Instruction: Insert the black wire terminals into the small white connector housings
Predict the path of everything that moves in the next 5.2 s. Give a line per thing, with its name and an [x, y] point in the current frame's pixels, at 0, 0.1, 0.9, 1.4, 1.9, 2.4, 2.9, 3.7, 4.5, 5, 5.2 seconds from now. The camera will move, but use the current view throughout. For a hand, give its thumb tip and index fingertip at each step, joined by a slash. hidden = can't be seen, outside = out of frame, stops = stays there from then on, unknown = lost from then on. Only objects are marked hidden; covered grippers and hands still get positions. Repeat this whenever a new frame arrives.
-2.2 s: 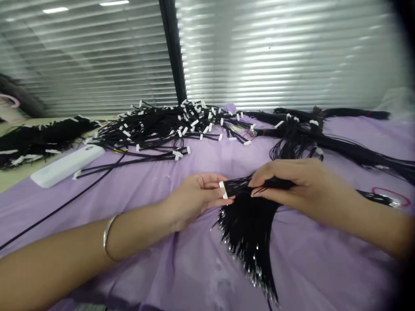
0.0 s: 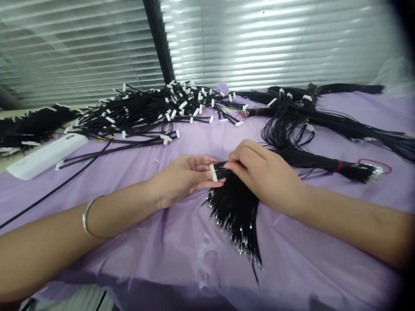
black wire harness with white connectors: [221, 170] [221, 170] [220, 173] [222, 175] [226, 174] [224, 175] [222, 176] [221, 161] [222, 170] stops
left hand: [219, 176]/[222, 165] [219, 176]/[221, 166] [216, 178]/[223, 169] [221, 180]/[227, 171] [222, 181]/[227, 171] [223, 181]/[229, 172] [221, 180]/[229, 172] [214, 165]/[222, 158] [217, 175]/[223, 170] stops
right hand: [226, 164]/[230, 166] [227, 164]/[229, 166] [224, 171]/[224, 169] [222, 173]/[222, 174] [242, 178]/[243, 183] [238, 175]/[234, 180] [231, 174]/[229, 179] [229, 189]/[224, 191] [237, 175]/[239, 181] [238, 179]/[241, 186] [238, 179]/[241, 186]

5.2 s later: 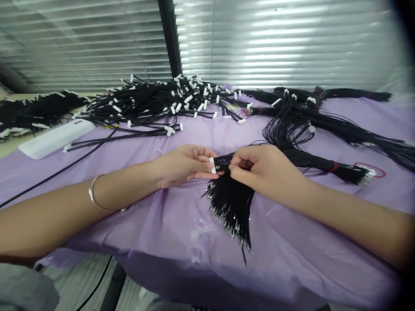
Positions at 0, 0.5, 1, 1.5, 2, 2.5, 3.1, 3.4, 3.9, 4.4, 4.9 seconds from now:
right hand: [236, 170]/[237, 177] [234, 169]/[236, 178] [234, 172]/[236, 178] [232, 168]/[235, 177] [227, 167]/[226, 171] [225, 168]/[222, 173] [227, 181]/[224, 181] [230, 175]/[224, 177] [230, 166]/[230, 170] [226, 165]/[230, 173] [226, 168]/[226, 173]

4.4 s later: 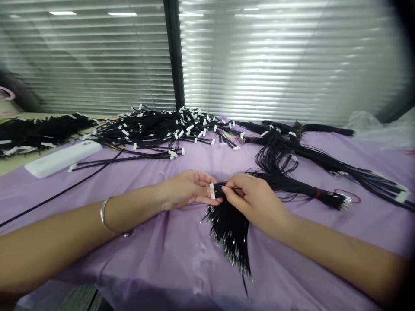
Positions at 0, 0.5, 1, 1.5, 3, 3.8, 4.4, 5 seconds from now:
left hand: [218, 192]/[219, 187] [216, 191]/[219, 186] [217, 193]/[220, 186] [218, 193]/[219, 186] [217, 193]/[221, 188] [219, 194]/[219, 186] [217, 197]/[218, 186] [217, 200]/[221, 189]
right hand: [225, 189]/[229, 197] [225, 192]/[225, 196] [223, 222]/[224, 222] [226, 197]/[226, 200] [226, 192]/[228, 197] [221, 191]/[219, 194] [224, 198]/[220, 198] [222, 199]/[220, 198]

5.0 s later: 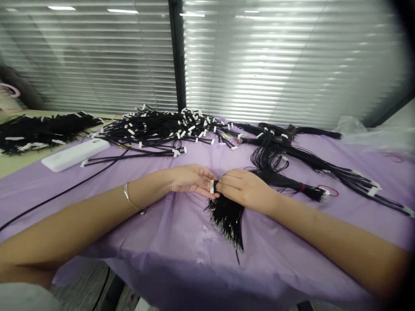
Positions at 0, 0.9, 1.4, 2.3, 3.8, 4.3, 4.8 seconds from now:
black wire harness with white connectors: [217, 185] [216, 185] [244, 154] hidden hidden hidden hidden
black wire harness with white connectors: [130, 156] [130, 156] [130, 156] [130, 156] [103, 113] [217, 137] [257, 145]
left hand: [216, 192]/[219, 184] [216, 188]/[219, 186] [224, 156]/[230, 155] [254, 201]/[244, 177] [115, 109]/[119, 110] [244, 121]/[245, 140] [208, 164]/[208, 167]
right hand: [220, 192]/[218, 191] [217, 187]/[215, 187] [266, 163]/[254, 159] unknown

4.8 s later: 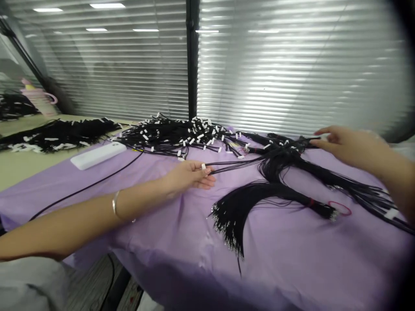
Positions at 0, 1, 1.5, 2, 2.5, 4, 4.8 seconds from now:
black wire harness with white connectors: [259, 158] [249, 187] [244, 183] [253, 183] [250, 182] [254, 185] [252, 186]
left hand: [214, 171]/[214, 174] [222, 185]/[221, 184] [224, 195]/[225, 194] [225, 195]/[227, 195] [225, 197]/[228, 195] [227, 198]/[229, 199] [226, 199]/[230, 201]

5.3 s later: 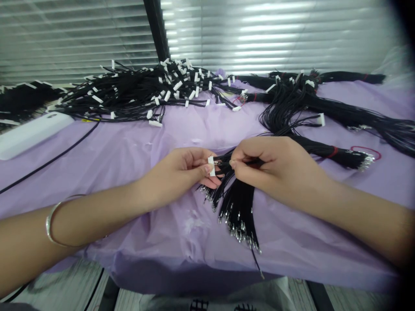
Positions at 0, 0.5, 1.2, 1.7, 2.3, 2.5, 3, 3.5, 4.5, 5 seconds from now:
black wire harness with white connectors: [266, 136] [265, 136] [265, 137] [267, 137] [270, 136] [273, 133] [280, 132] [280, 133] [265, 133] [269, 134]
left hand: [218, 168]/[224, 169] [217, 167]/[224, 169] [218, 168]/[225, 169] [219, 170]/[228, 169] [220, 168]/[229, 166] [220, 166]/[232, 163] [217, 156]/[218, 155] [218, 157]/[218, 157] [202, 143]/[201, 142] [206, 148]/[207, 143]
right hand: [238, 166]/[243, 177] [236, 163]/[235, 170] [235, 162]/[236, 174] [229, 164]/[230, 176] [225, 163]/[222, 171] [226, 161]/[223, 169] [225, 158]/[220, 166] [226, 159]/[220, 168] [229, 179]/[222, 176] unknown

